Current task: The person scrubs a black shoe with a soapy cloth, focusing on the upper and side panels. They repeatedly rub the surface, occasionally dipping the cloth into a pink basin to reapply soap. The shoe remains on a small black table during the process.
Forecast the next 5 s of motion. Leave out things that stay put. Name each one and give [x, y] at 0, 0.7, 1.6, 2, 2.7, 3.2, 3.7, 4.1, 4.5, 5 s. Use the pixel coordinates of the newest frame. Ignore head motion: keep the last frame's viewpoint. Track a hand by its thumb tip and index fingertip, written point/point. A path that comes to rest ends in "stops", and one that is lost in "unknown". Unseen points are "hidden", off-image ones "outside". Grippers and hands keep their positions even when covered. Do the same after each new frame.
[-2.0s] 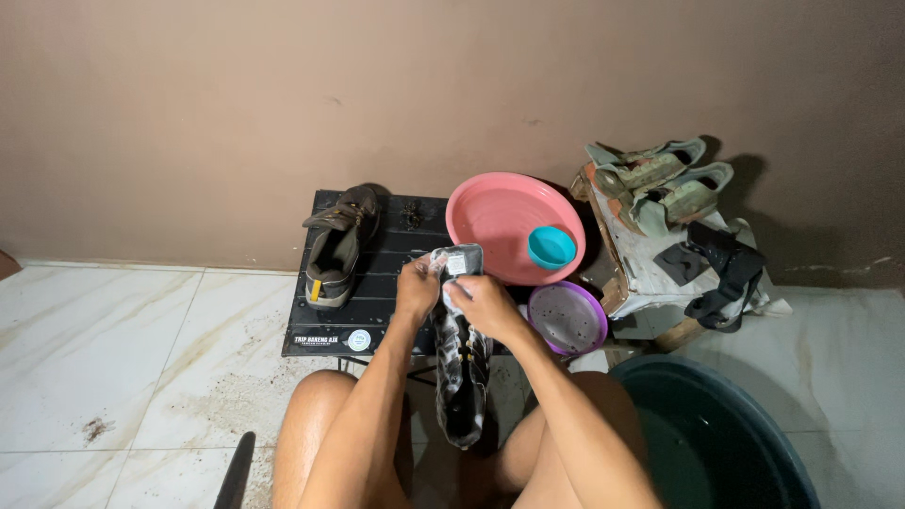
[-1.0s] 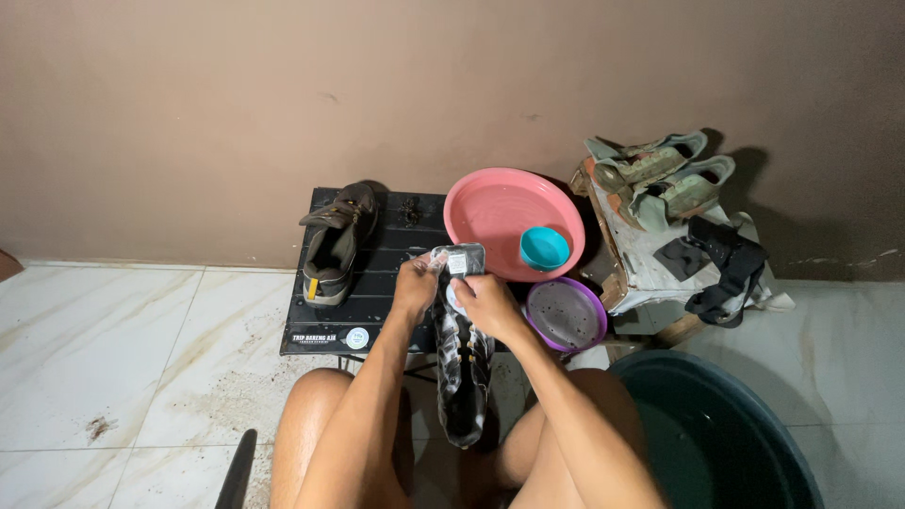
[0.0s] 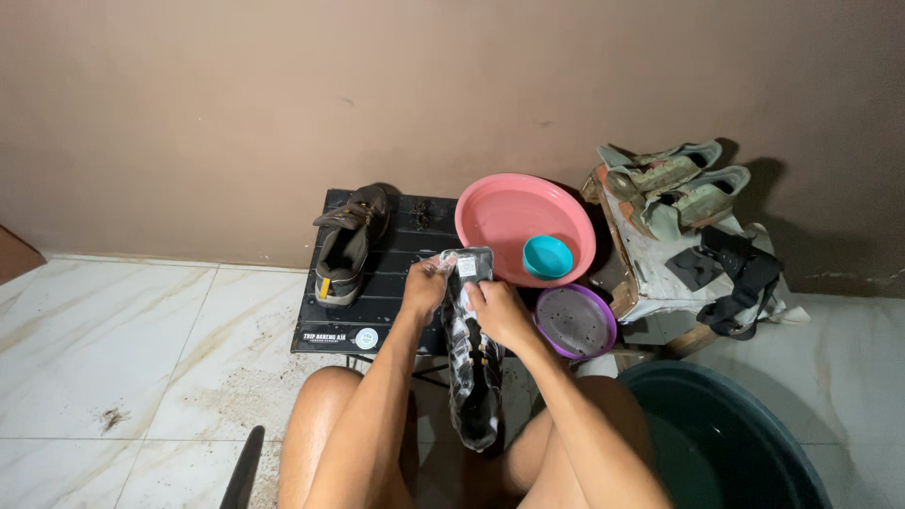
small white scrubber: [471, 297] [464, 300] [474, 264] [461, 278] [471, 265] [460, 286] [479, 291] [482, 263] [467, 291] [493, 277]
right hand: [463, 285]/[469, 308] [464, 285]/[461, 302] [478, 250]/[471, 272] [467, 265]/[458, 285] [481, 250]/[469, 268] [464, 268]/[455, 288] [485, 272]/[472, 290] [489, 246]/[478, 261] [462, 280]/[463, 299] [488, 264]/[485, 286]

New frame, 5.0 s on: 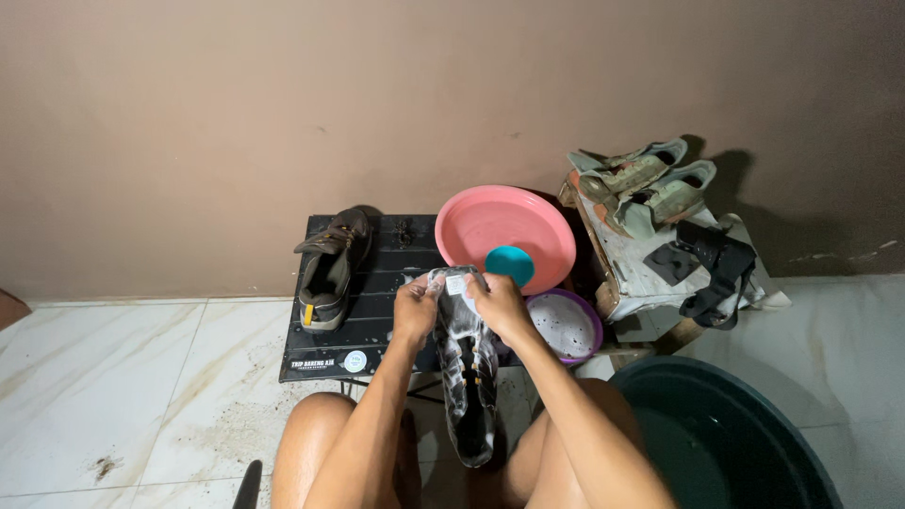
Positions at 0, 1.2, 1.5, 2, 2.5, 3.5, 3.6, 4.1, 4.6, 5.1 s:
soapy black shoe: [467, 368] [468, 367] [469, 367] [468, 367] [459, 358] [449, 346] [447, 348] [445, 344] [430, 350] [428, 345]
small white scrubber: [474, 288] [475, 284] [448, 294] [440, 311] [465, 295] [551, 320] [546, 319] [491, 306] [463, 314] [467, 313]
left hand: [446, 277]/[449, 272] [441, 270]/[447, 276] [440, 272]/[445, 272] [429, 267]/[431, 267] [417, 269]/[417, 272] [414, 272]/[392, 285] [443, 289]/[431, 303] [461, 372]/[419, 310] [412, 332]/[423, 307] [402, 342]/[399, 330]
right hand: [467, 276]/[467, 298] [476, 262]/[469, 282] [449, 279]/[444, 301] [437, 291]/[434, 315] [469, 277]/[462, 296] [540, 310]/[543, 318] [536, 308]/[538, 315] [482, 299]/[488, 300] [453, 302]/[463, 305] [465, 302]/[464, 296]

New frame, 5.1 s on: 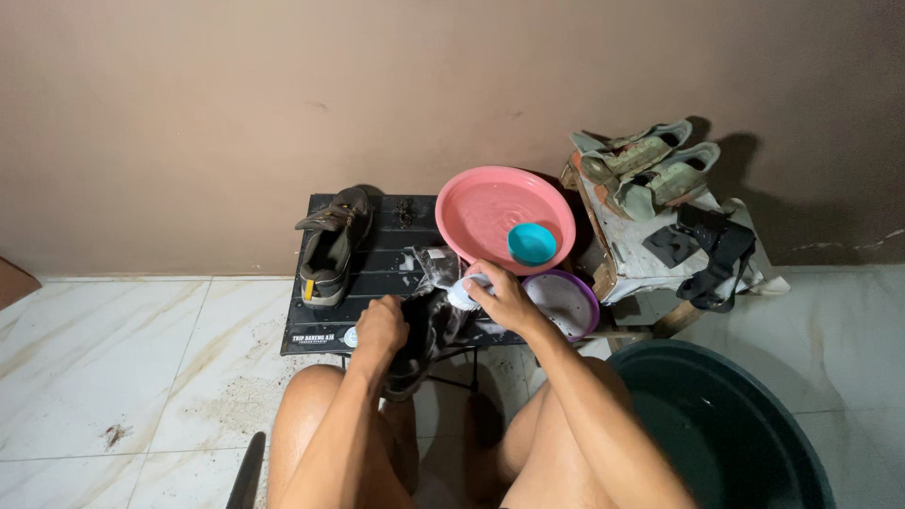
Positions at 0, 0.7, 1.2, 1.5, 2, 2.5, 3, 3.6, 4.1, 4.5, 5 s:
small white scrubber: [465, 293] [462, 308] [456, 306] [449, 306] [429, 307] [428, 305] [431, 307] [421, 302] [427, 303] stops
left hand: [402, 321]/[399, 310] [424, 287]/[432, 272] [420, 323]/[422, 304] [408, 327]/[414, 315] [410, 321]/[410, 314] [408, 321]/[409, 313] stops
right hand: [463, 282]/[463, 276] [467, 287]/[469, 291] [457, 294]/[465, 295] [453, 290]/[460, 288] [428, 296]/[436, 295] [434, 287]/[435, 288] [438, 289]/[440, 290] [423, 285]/[422, 286] [433, 288]/[434, 289] [434, 290]/[438, 290] [435, 291]/[442, 295]

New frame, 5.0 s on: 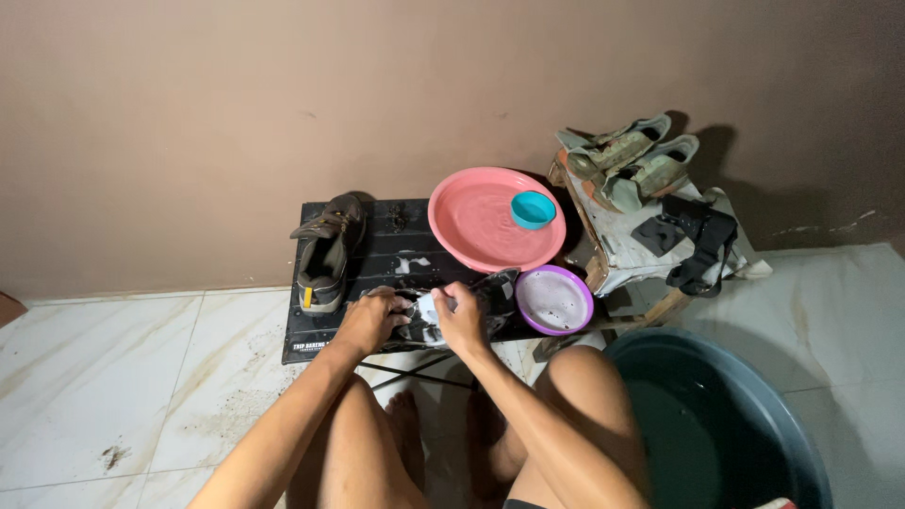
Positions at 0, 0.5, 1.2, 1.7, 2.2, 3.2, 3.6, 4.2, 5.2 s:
small white scrubber: [431, 305] [437, 308] [408, 313] [423, 305] [413, 309] [431, 316] [449, 314] [455, 307] [430, 313]
right hand: [434, 292]/[441, 295] [435, 294]/[441, 294] [410, 300]/[410, 306] [427, 285]/[428, 292] [420, 293]/[418, 303] [428, 315]/[426, 314] [452, 308]/[449, 306] [457, 291]/[456, 293] [431, 297]/[437, 306]

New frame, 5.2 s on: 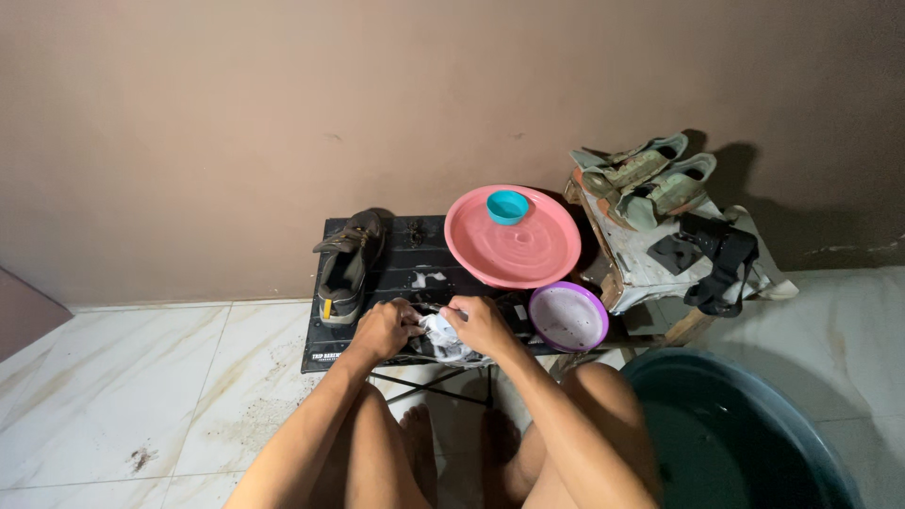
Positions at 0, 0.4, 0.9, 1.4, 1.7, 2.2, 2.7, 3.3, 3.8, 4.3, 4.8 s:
small white scrubber: [444, 327] [431, 320] [434, 324] [443, 323] [469, 320] [462, 321] [463, 323] [467, 320] [461, 318] [447, 320] [454, 326]
right hand: [445, 311]/[451, 320] [433, 301]/[436, 312] [436, 306]/[442, 316] [435, 311]/[443, 316] [461, 306]/[472, 316] [454, 308]/[462, 314] [453, 308]/[463, 317] [462, 303]/[469, 310] [454, 300]/[462, 311] [452, 310]/[452, 317] [458, 325]/[458, 331]

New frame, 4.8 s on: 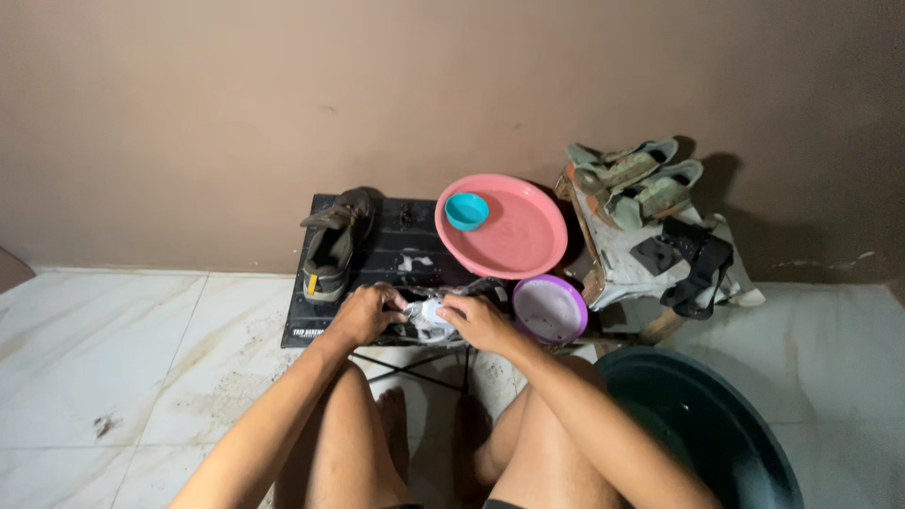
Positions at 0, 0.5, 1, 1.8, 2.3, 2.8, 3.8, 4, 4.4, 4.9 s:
small white scrubber: [437, 311] [450, 306] [455, 306] [411, 300] [446, 289] [429, 298] [436, 297] [439, 297] [447, 297] [431, 297]
left hand: [405, 319]/[405, 308] [403, 321]/[404, 311] [402, 318]/[406, 309] [400, 318]/[402, 312] [379, 340]/[369, 262] [394, 328]/[387, 289] [415, 324]/[408, 276] [418, 326]/[409, 276] stops
right hand: [441, 311]/[441, 316] [448, 289]/[457, 302] [448, 290]/[457, 295] [421, 288]/[417, 299] [451, 283]/[451, 283] [430, 290]/[431, 290] [440, 283]/[441, 289] [447, 279]/[445, 288] [446, 285]/[448, 291] [440, 287]/[440, 292]

